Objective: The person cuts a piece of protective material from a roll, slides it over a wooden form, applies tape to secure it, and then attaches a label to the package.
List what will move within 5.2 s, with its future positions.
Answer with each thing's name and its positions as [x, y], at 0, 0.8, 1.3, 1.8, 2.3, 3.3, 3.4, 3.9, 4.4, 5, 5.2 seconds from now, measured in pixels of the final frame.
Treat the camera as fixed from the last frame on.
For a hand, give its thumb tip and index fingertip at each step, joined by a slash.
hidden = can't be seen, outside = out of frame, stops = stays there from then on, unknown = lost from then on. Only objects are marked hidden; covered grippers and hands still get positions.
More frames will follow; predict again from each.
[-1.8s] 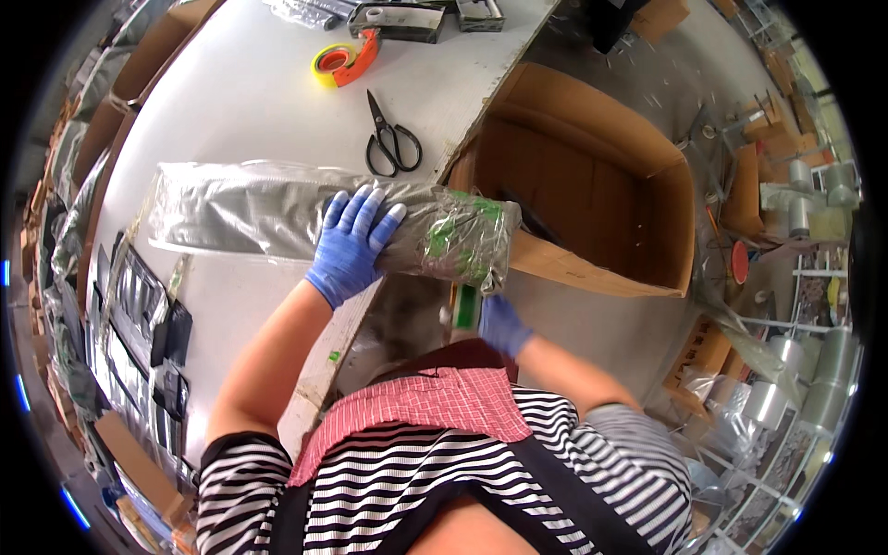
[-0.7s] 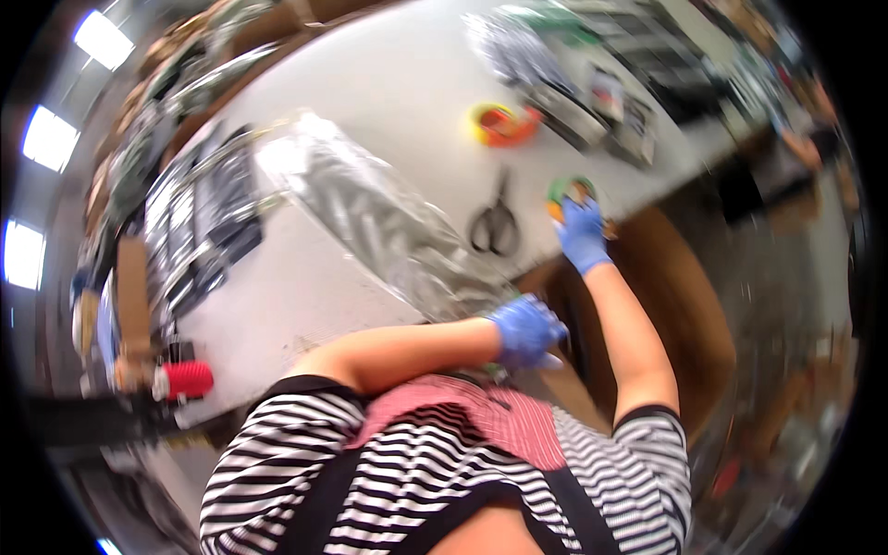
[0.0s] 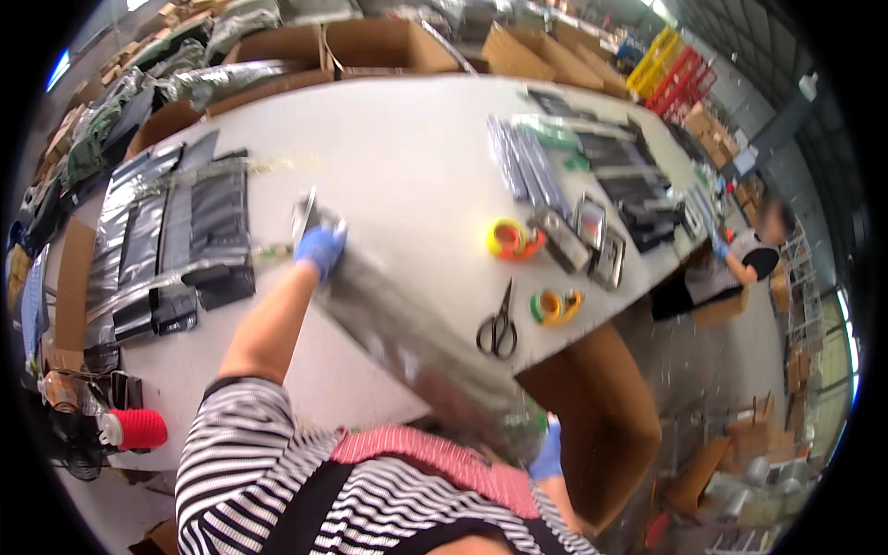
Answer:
long package wrapped in gray plastic: [409, 347] [346, 358] [374, 329] [402, 336] [402, 337] [391, 345] [392, 338] [384, 334] [384, 334] [386, 342] [372, 342]
orange dispenser with yellow tape: [515, 240] [515, 240] [515, 240] [515, 240] [515, 240] [515, 240] [515, 240] [499, 263] [482, 427] [493, 405] [473, 416]
left hand: [343, 238]/[336, 236] [281, 427]/[275, 417] [383, 432]/[397, 431] [379, 449]/[378, 443] [403, 456]/[418, 441] [366, 459]/[372, 458] [361, 460]/[367, 458] [330, 395]/[339, 389] [441, 423]/[441, 439] [363, 438]/[369, 445] [377, 457]/[380, 440]
right hand: [554, 420]/[526, 415] [399, 309]/[406, 301] [426, 416]/[424, 409] [488, 412]/[485, 401] [472, 435]/[454, 437] [499, 330]/[497, 333] [521, 265]/[525, 273] [506, 264]/[500, 264] [506, 432]/[509, 386] [513, 412]/[506, 394] [470, 419]/[470, 404]

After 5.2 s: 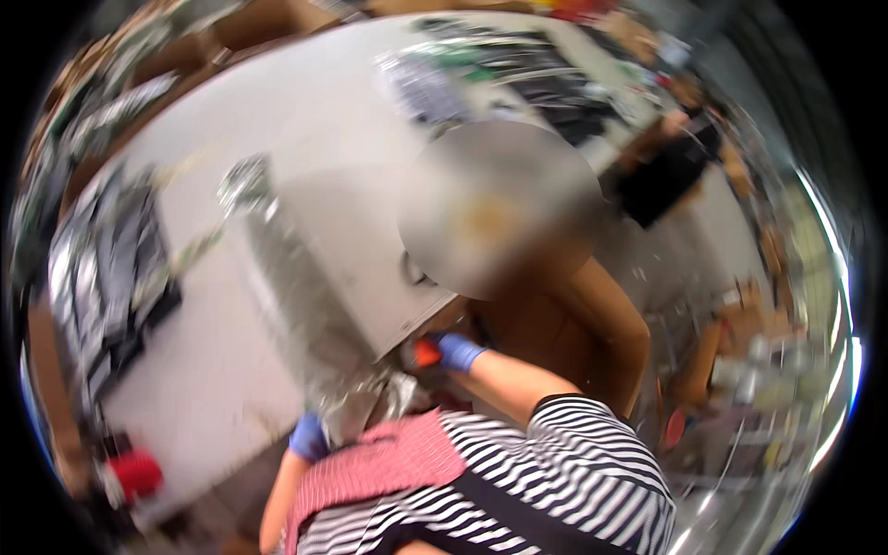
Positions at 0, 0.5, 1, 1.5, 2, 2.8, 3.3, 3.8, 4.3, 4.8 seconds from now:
long package wrapped in gray plastic: [305, 312] [307, 300] [321, 316] [337, 316] [345, 297] [351, 304] [344, 310] [327, 308] [273, 280] [274, 258]
orange dispenser with yellow tape: [423, 352] [421, 365] [416, 338] [418, 338] [375, 459] [516, 329] [526, 352] [467, 312] [418, 162] [417, 159]
left hand: [343, 428]/[341, 408] [323, 403]/[362, 392] [373, 422]/[402, 414] [337, 396]/[370, 359] [356, 367]/[405, 331] [359, 371]/[409, 337] [362, 378]/[400, 344] [464, 421]/[469, 375] [410, 376]/[405, 374] [384, 358]/[374, 323]
right hand: [423, 357]/[418, 341] [395, 379]/[388, 369] [401, 369]/[399, 358] [396, 376]/[402, 367] [410, 460]/[380, 443] [556, 347]/[507, 321] [601, 348]/[541, 324] [452, 330]/[466, 305] [413, 181]/[405, 172] [477, 203]/[484, 198]

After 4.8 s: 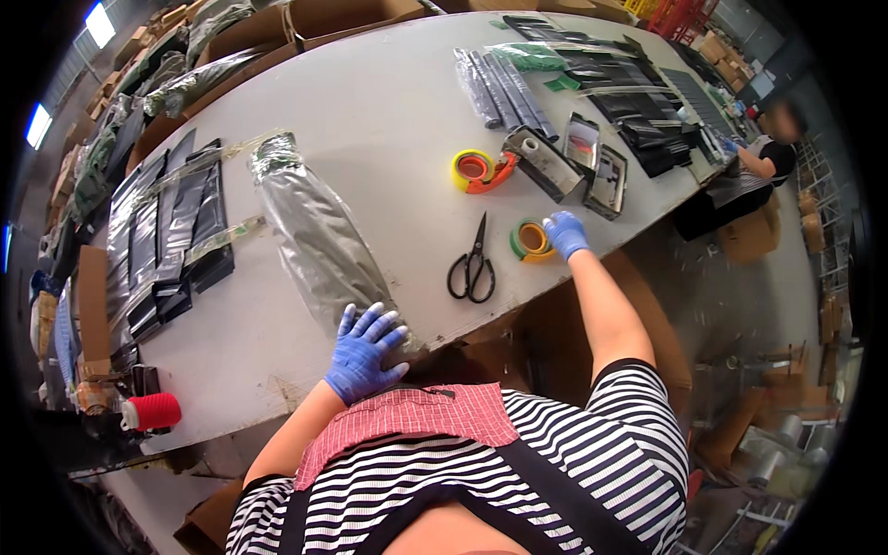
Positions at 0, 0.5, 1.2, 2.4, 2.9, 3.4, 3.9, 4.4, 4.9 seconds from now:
long package wrapped in gray plastic: [322, 250] [298, 251] [291, 254] [314, 247] stops
white shipping label: hidden [536, 187] [535, 200] [437, 250] [424, 235] [424, 239] [462, 298] [437, 310] [425, 312]
shallow cardboard label box: [542, 164] [534, 181] [529, 190] [541, 184] stops
left hand: [404, 368]/[400, 334] [376, 362]/[385, 347] [373, 366]/[383, 348] [450, 260]/[427, 232] [449, 259]/[444, 242] [449, 264]/[446, 247] [474, 276]/[469, 265] [435, 294]/[436, 281] [392, 307]/[400, 308]
right hand: [539, 222]/[547, 216] [543, 215]/[544, 214] [543, 207]/[544, 206] [474, 258]/[466, 264] [498, 244]/[484, 253] [491, 255]/[483, 260] [482, 266]/[472, 270] [444, 284]/[441, 289] [425, 315]/[425, 313]

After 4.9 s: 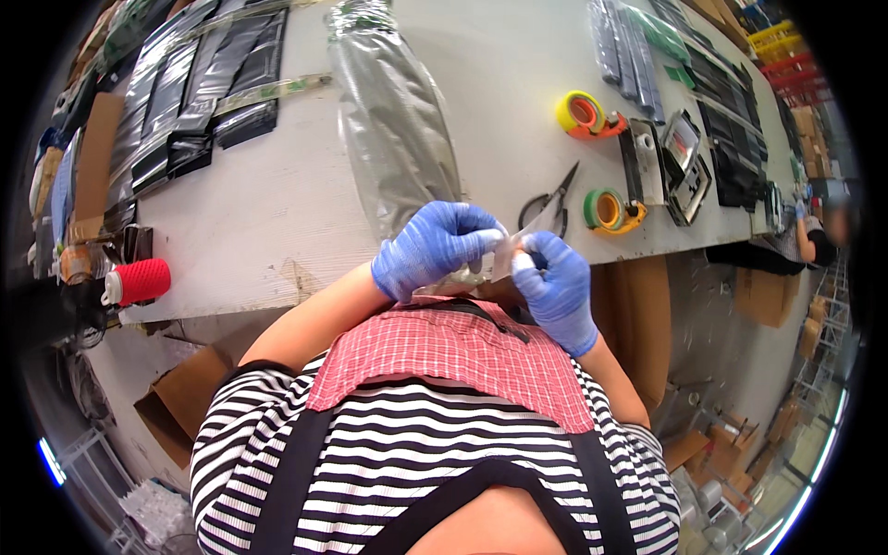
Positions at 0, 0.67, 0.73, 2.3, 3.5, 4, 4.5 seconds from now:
long package wrapped in gray plastic: [397, 139] [397, 139] [394, 146] [264, 46] hidden hidden hidden
orange dispenser with yellow tape: [590, 118] [590, 118] [590, 118] [590, 118] [590, 118] [590, 118] [578, 101]
white shipping label: [511, 247] [378, 124] [380, 122] [228, 50] hidden hidden hidden
left hand: [496, 235]/[497, 237] [344, 177]/[359, 151] [353, 174]/[368, 147] [233, 66]/[262, 45] [312, 174]/[322, 168] [486, 161]/[499, 135] [566, 121]/[569, 98]
right hand: [522, 256]/[522, 252] [542, 398]/[548, 401] [534, 405]/[539, 408] [278, 162]/[314, 101] [445, 276]/[458, 267] [643, 232]/[647, 225] [640, 208]/[645, 195]

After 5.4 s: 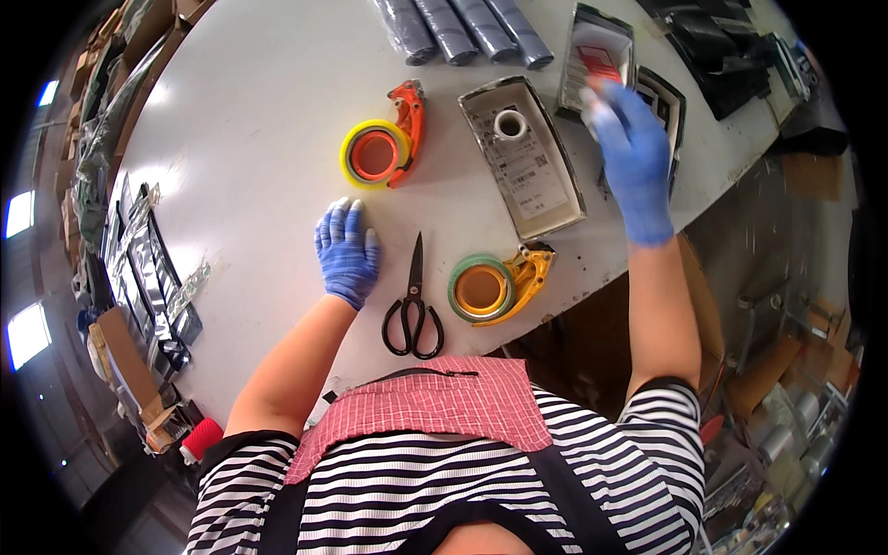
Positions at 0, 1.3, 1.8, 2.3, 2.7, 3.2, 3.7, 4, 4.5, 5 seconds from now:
yellow dispenser with green tape: [497, 284] [497, 284] [497, 284] [497, 284] [497, 284] [504, 273] [505, 291] [498, 297] [510, 310] [520, 361]
blue-gray film roll: [404, 28] [274, 292] [275, 296] [275, 298] [275, 299] [275, 304] [271, 322] [252, 315] stops
blue-gray film roll: [444, 28] [296, 280] [297, 289] [294, 291] [292, 293] [301, 285] [306, 294] [290, 280] stops
left hand: [371, 235]/[357, 205] [309, 287]/[263, 256] [298, 284]/[251, 261] unknown
right hand: [595, 106]/[590, 89] [444, 304]/[432, 269] [589, 246]/[591, 230] [576, 216]/[590, 202] [520, 283]/[550, 266] [498, 279]/[549, 258] [518, 284]/[542, 270] [513, 293]/[541, 276] [523, 308]/[544, 291] [530, 362]/[547, 342]

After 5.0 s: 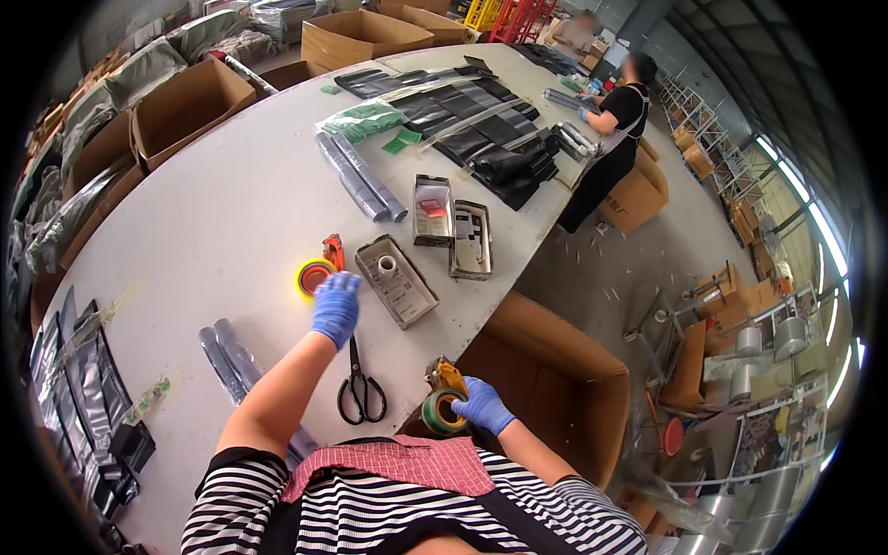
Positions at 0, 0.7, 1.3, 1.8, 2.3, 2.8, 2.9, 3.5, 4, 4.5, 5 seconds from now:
yellow dispenser with green tape: [444, 401] [411, 387] [381, 353] stops
black scissors: [359, 387] [354, 387] [326, 379] [327, 380] [323, 379] [319, 363] [321, 346] [295, 363] stops
blue-gray film roll: [236, 386] [236, 386] [236, 386] [236, 386] [236, 386] [236, 386] [236, 386] [247, 419] [192, 455] outside outside
left hand: [352, 298]/[354, 279] [354, 398]/[356, 378] [338, 400]/[320, 369] [352, 425]/[337, 384] [349, 421]/[336, 383] [336, 392]/[326, 365] [341, 381]/[329, 354] [259, 413]/[225, 405] [238, 456]/[224, 430] [181, 521]/[196, 504] outside/[189, 533]
right hand: [452, 405]/[458, 390] [420, 386]/[424, 374] [389, 327]/[397, 310] unknown

